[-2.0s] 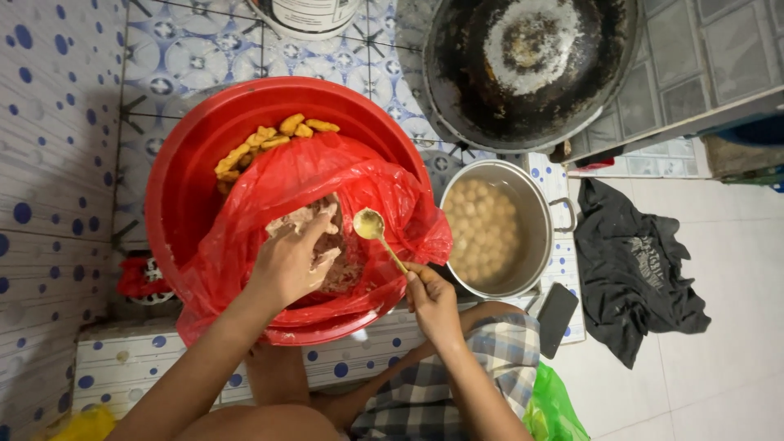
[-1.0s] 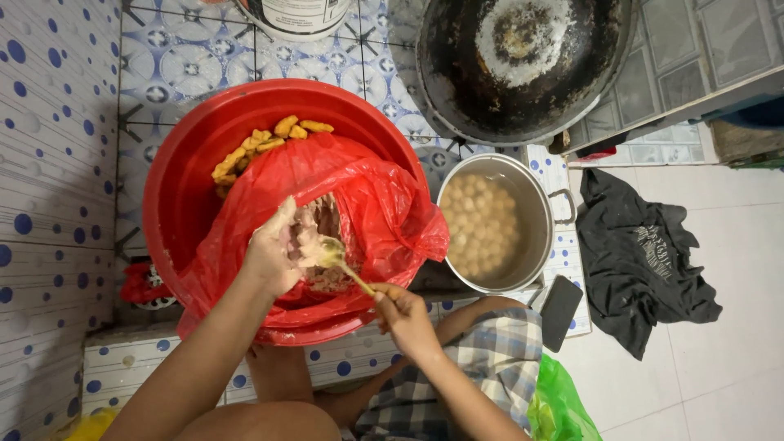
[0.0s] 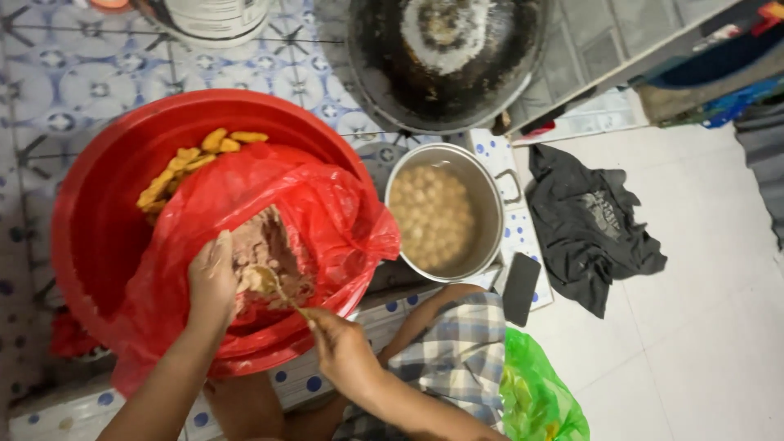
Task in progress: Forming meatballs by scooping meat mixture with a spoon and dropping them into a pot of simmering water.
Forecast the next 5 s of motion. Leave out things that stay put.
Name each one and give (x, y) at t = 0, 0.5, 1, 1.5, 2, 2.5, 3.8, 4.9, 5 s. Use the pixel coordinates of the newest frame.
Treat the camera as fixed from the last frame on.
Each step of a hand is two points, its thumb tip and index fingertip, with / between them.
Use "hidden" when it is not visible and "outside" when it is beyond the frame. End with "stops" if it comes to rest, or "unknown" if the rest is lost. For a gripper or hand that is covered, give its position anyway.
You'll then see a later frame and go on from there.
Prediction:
gold spoon: (281, 294) (296, 290) (376, 238) (405, 215) (398, 209) (560, 162) (475, 211) (195, 314) (222, 271)
handful of pink meat paste: (249, 277) (266, 288) (252, 271) (261, 269) (268, 273) (267, 272) (249, 263) (252, 270) (254, 278)
left hand: (221, 239)/(236, 256) (245, 245)/(273, 269) (241, 240)/(245, 261) (275, 281)/(272, 265) (299, 249)/(289, 260) (303, 262)/(297, 266) (252, 266)/(239, 260) (267, 308)/(262, 299) (276, 296)/(261, 300)
right hand: (316, 328)/(305, 314) (342, 326)/(326, 299) (420, 282)/(403, 269) (373, 259)/(403, 255) (386, 252)/(401, 249) (502, 199)/(521, 214) (445, 251)/(463, 261) (281, 335)/(274, 334) (308, 306)/(294, 316)

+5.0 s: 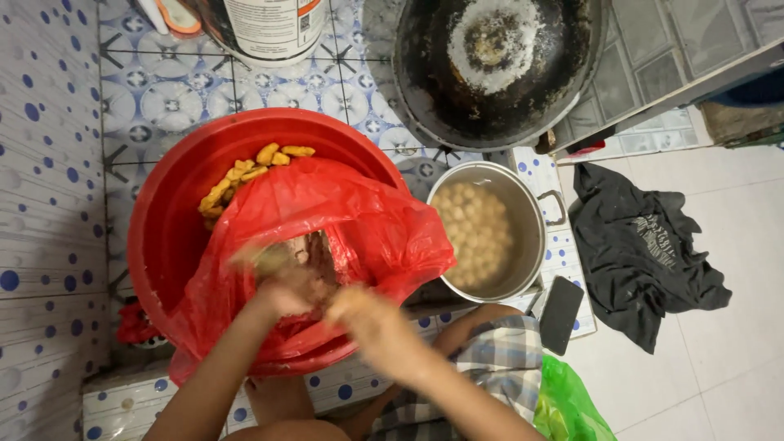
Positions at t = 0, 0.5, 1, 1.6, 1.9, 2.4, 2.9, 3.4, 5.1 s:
gold spoon: (279, 272) (510, 216) (382, 246) (389, 240) (414, 229) (518, 208) (508, 204) (459, 202) (484, 255)
handful of pink meat paste: (300, 279) (287, 270) (286, 273) (301, 279) (301, 276) (300, 272) (299, 276) (303, 279) (297, 270)
raw meatball: hidden hidden hidden hidden hidden hidden hidden (289, 244) (464, 226)
left hand: (318, 298)/(305, 301) (293, 266)/(294, 263) (305, 261)/(287, 260) (325, 266)/(323, 258) (324, 263)/(294, 270) (326, 266)/(318, 254) (318, 254)/(314, 257) (324, 261)/(306, 261) (314, 271)/(305, 275)
right hand: (354, 312)/(341, 320) (496, 255)/(484, 257) (400, 291)/(387, 299) (406, 282)/(392, 291) (430, 272)/(417, 278) (505, 247)/(494, 248) (501, 246)/(484, 251) (467, 248)/(446, 249) (508, 287)/(502, 279)

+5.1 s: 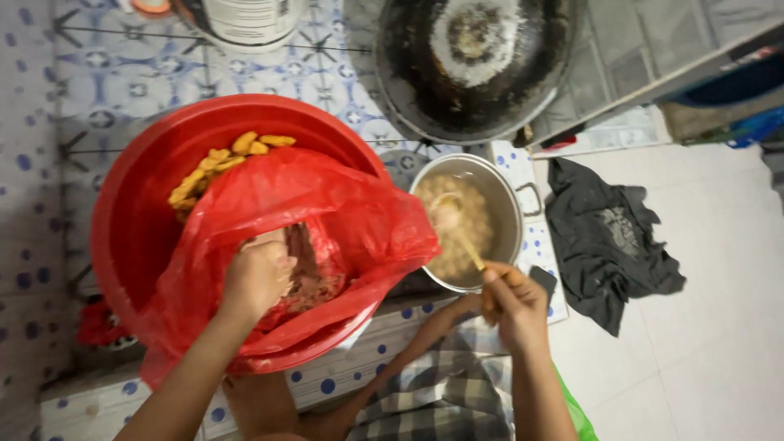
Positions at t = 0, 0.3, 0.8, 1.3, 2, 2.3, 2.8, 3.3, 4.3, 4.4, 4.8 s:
gold spoon: (466, 245) (477, 260) (480, 265) (396, 259) (339, 285) (354, 275) (356, 273) (361, 267) (369, 259) (369, 259) (369, 246)
handful of pink meat paste: (274, 265) (277, 270) (278, 274) (279, 265) (255, 257) (249, 264) (274, 273) (269, 264) (275, 261) stops
raw meatball: (446, 217) (461, 251) hidden hidden hidden hidden hidden hidden hidden hidden hidden
left hand: (292, 265)/(283, 270) (301, 268)/(289, 269) (303, 266)/(289, 274) (256, 217)/(270, 238) (266, 243)/(269, 223) (272, 252)/(254, 251) (292, 254)/(292, 249) (294, 249)/(276, 258) (306, 255)/(298, 246) (306, 257)/(294, 255) (289, 238)/(288, 253)
right hand: (489, 277)/(483, 268) (498, 280)/(494, 275) (491, 276)/(484, 271) (438, 292)/(429, 282) (377, 308)/(366, 302) (391, 300)/(380, 293) (393, 300)/(381, 290) (398, 295)/(387, 286) (404, 289)/(395, 281) (404, 289)/(395, 280) (404, 279)/(393, 269)

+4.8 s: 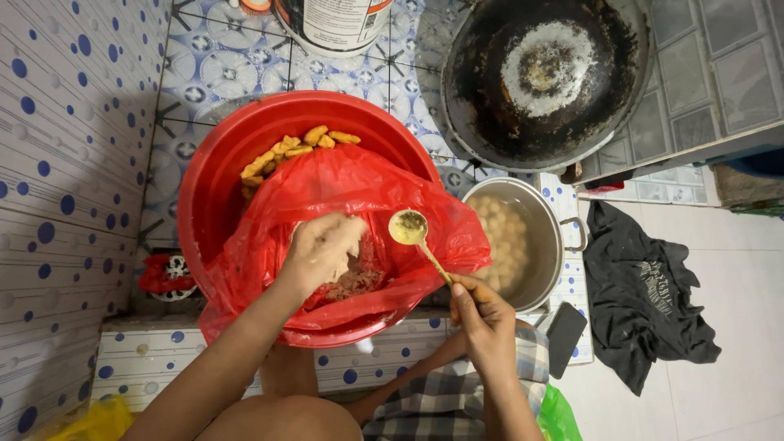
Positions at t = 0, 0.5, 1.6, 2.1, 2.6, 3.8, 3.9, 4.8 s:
gold spoon: (426, 251) (386, 239) (536, 273) (538, 279) (381, 300) (599, 223) (604, 192) (514, 153)
raw meatball: hidden (343, 237) (518, 253) hidden hidden hidden hidden hidden
left hand: (354, 229)/(350, 243) (373, 253)/(356, 245) (349, 256)/(337, 255) (351, 250)/(334, 260) (334, 224)/(349, 232) (357, 240)/(353, 249) (363, 249)/(357, 248) (366, 254)/(354, 251)
right hand: (455, 289)/(445, 277) (421, 286)/(417, 266) (553, 310)/(547, 301) (552, 312)/(548, 303) (417, 324)/(406, 315) (585, 256)/(594, 242) (579, 223)/(592, 207) (512, 195)/(516, 176)

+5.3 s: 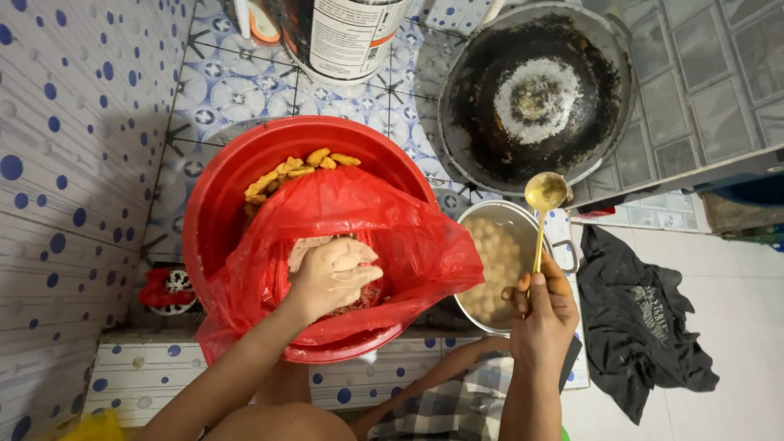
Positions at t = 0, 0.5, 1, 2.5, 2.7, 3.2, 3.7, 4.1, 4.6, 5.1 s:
gold spoon: (540, 224) (528, 225) (402, 246) (536, 321) (547, 332) (391, 315) (372, 309) (558, 248) (455, 250) (448, 253)
handful of pink meat paste: (348, 272) (341, 272) (343, 280) (328, 274) (329, 273) (343, 269) (340, 277) (317, 263) (338, 268) (334, 266)
left hand: (372, 277)/(369, 264) (360, 253)/(354, 264) (370, 270)/(354, 266) (343, 277)/(331, 283) (346, 274)/(331, 282) (366, 281)/(352, 269) (356, 267)/(359, 268) (341, 259)/(332, 253) (353, 257)/(358, 263) (363, 274)/(342, 275)
right hand: (541, 275)/(540, 253) (529, 276)/(528, 251) (436, 298)/(431, 276) (552, 347)/(546, 338) (558, 345)/(551, 331) (422, 344)/(413, 332) (413, 330)/(399, 326) (537, 300)/(540, 283) (465, 299)/(459, 279) (460, 299)/(453, 280)

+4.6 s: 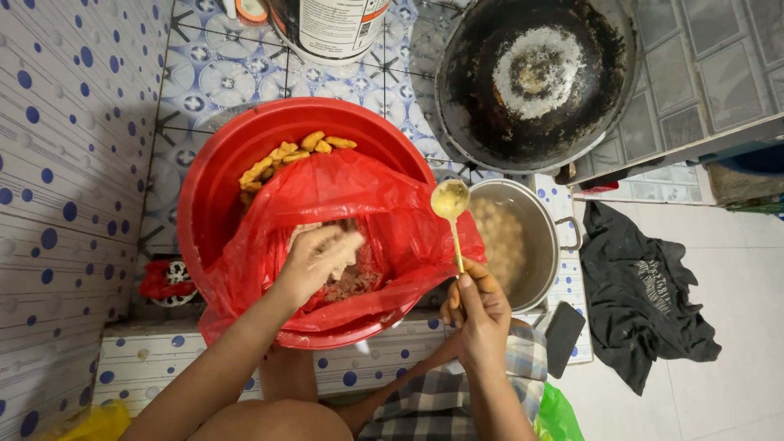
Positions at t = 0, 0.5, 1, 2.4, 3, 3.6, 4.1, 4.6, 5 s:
gold spoon: (454, 229) (447, 232) (445, 233) (419, 241) (371, 260) (484, 281) (502, 288) (474, 271) (376, 308)
handful of pink meat paste: (336, 252) (332, 251) (339, 249) (339, 250) (333, 261) (325, 267) (323, 268) (328, 260) (351, 260)
raw meatball: hidden hidden hidden hidden (338, 244) (461, 254) hidden hidden hidden
left hand: (351, 241)/(356, 247) (362, 257)/(340, 260) (365, 260)/(354, 252) (369, 264)/(361, 246) (360, 259)/(353, 257) (337, 269)/(330, 273) (340, 271)/(330, 274) (357, 252)/(330, 248) (369, 274)/(377, 262)
right hand: (466, 278)/(459, 258) (460, 279)/(453, 259) (458, 278)/(451, 260) (438, 290)/(436, 268) (398, 303)/(390, 281) (510, 320)/(500, 306) (523, 316)/(515, 306) (503, 311)/(498, 298) (401, 319)/(389, 318)

